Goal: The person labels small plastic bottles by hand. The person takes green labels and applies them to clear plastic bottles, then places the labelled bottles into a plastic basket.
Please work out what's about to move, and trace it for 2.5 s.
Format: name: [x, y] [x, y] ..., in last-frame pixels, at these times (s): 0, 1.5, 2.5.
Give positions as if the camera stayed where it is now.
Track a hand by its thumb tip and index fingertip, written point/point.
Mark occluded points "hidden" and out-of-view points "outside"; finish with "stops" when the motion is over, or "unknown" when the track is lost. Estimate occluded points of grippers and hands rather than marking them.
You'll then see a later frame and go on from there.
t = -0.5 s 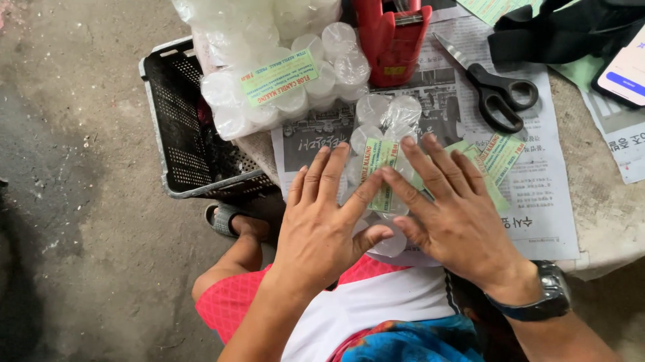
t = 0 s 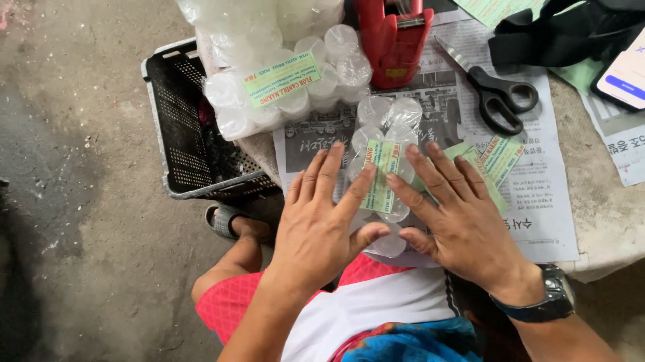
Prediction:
wrapped pack of small clear bottles with green label: [384, 176] [384, 176] [360, 168]
left hand: [389, 230]/[369, 166] [390, 225]/[365, 167] [372, 205]/[350, 112]
right hand: [397, 236]/[391, 178] [405, 236]/[399, 176] [443, 78]/[446, 28]

